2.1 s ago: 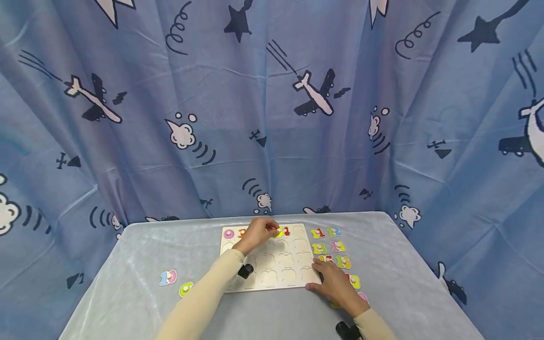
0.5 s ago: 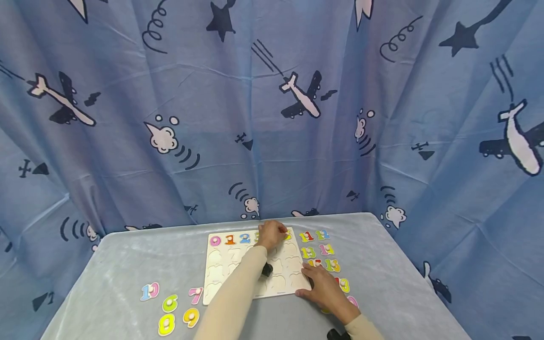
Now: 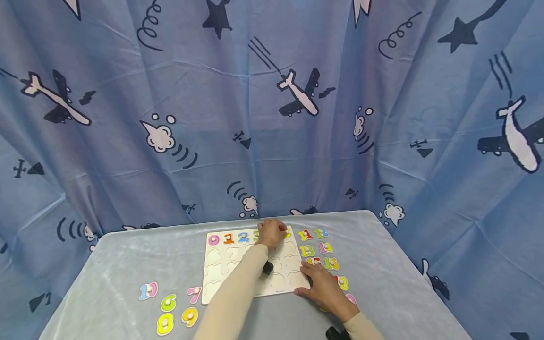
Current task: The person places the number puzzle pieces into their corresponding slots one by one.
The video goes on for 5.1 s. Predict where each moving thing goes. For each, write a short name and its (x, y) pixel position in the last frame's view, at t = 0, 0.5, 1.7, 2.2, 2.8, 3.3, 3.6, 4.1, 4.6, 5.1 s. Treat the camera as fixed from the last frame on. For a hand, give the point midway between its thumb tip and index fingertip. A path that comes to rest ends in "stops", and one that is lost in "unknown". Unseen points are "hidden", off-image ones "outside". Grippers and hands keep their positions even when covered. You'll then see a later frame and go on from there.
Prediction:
green number 6 puzzle piece: (168, 302) (168, 302) (168, 302) (168, 302) (169, 300) (170, 298) (185, 277) (207, 257) (214, 254) (214, 255)
left hand: (296, 231) (282, 223) (229, 248) (196, 266) (182, 293) (180, 295) (194, 274) (217, 255) (222, 253) (223, 252)

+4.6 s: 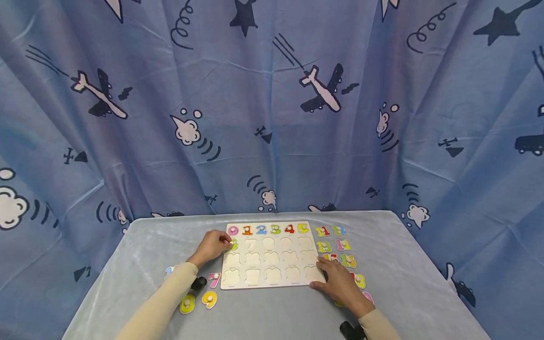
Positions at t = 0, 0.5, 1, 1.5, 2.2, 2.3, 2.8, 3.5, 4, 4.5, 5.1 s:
pink number 7 puzzle piece: (214, 279) (214, 279) (214, 279) (214, 279) (214, 279) (215, 278) (215, 279) (223, 261) (242, 243) (250, 243) (251, 243)
left hand: (241, 244) (242, 244) (242, 244) (235, 245) (223, 272) (224, 274) (226, 277) (233, 259) (252, 241) (260, 241) (262, 241)

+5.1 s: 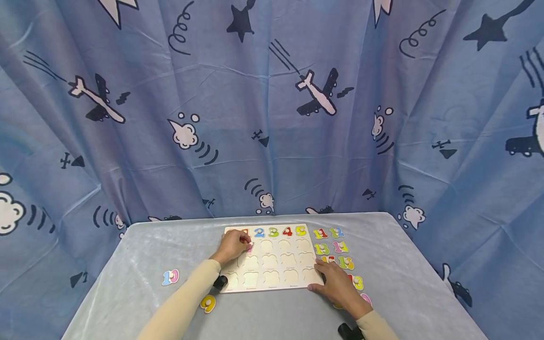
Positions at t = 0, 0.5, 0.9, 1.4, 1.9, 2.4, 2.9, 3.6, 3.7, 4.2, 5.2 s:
yellow number 8 puzzle piece: (186, 309) (186, 309) (186, 309) (186, 309) (186, 307) (202, 286) (233, 258) (263, 244) (264, 244) stops
left hand: (260, 244) (256, 238) (239, 245) (211, 276) (198, 306) (213, 283) (244, 257) (271, 242) (274, 242) (277, 244) (266, 239)

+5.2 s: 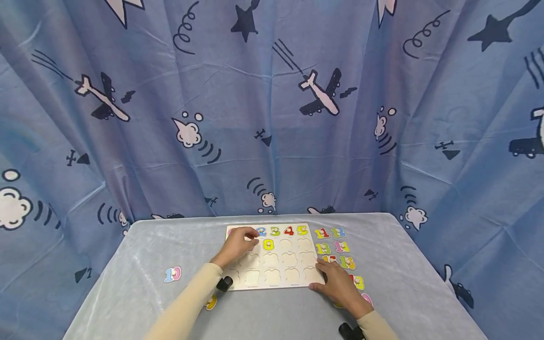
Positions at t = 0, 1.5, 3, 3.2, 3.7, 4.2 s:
orange number 9 puzzle piece: (212, 303) (210, 301) (273, 244) (281, 243) (285, 245) (286, 245)
left hand: (268, 238) (222, 300) (284, 244) (291, 243) (295, 243) (297, 243)

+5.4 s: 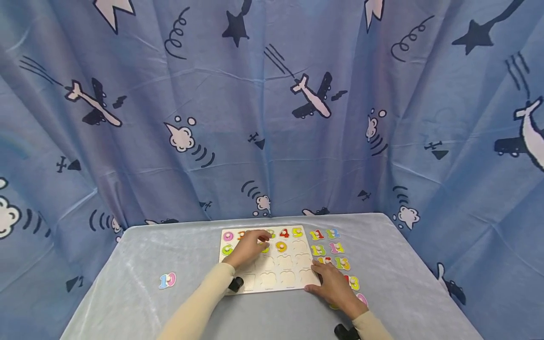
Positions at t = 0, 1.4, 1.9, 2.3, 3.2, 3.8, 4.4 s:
blue and pink number 10 puzzle piece: (167, 280) (167, 280) (168, 279) (171, 275) (237, 251) (271, 243) (292, 242)
left hand: (279, 240) (182, 271) (179, 277) (184, 273) (248, 252) (282, 243) (303, 241)

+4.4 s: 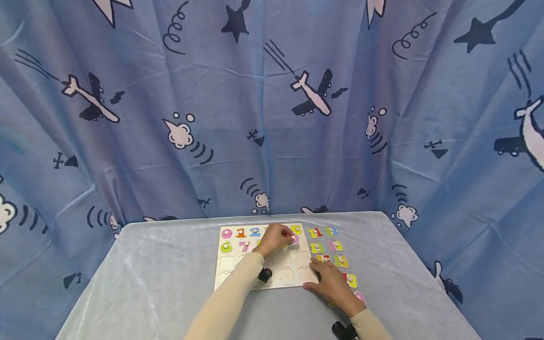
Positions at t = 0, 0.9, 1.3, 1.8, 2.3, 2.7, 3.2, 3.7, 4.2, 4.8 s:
left hand: (302, 239) (309, 243) (304, 239) (276, 240) (241, 260) (229, 271) stops
right hand: (315, 275) (315, 275) (315, 275) (315, 274) (315, 274) (315, 274) (322, 253) (328, 230) (324, 231) (323, 229)

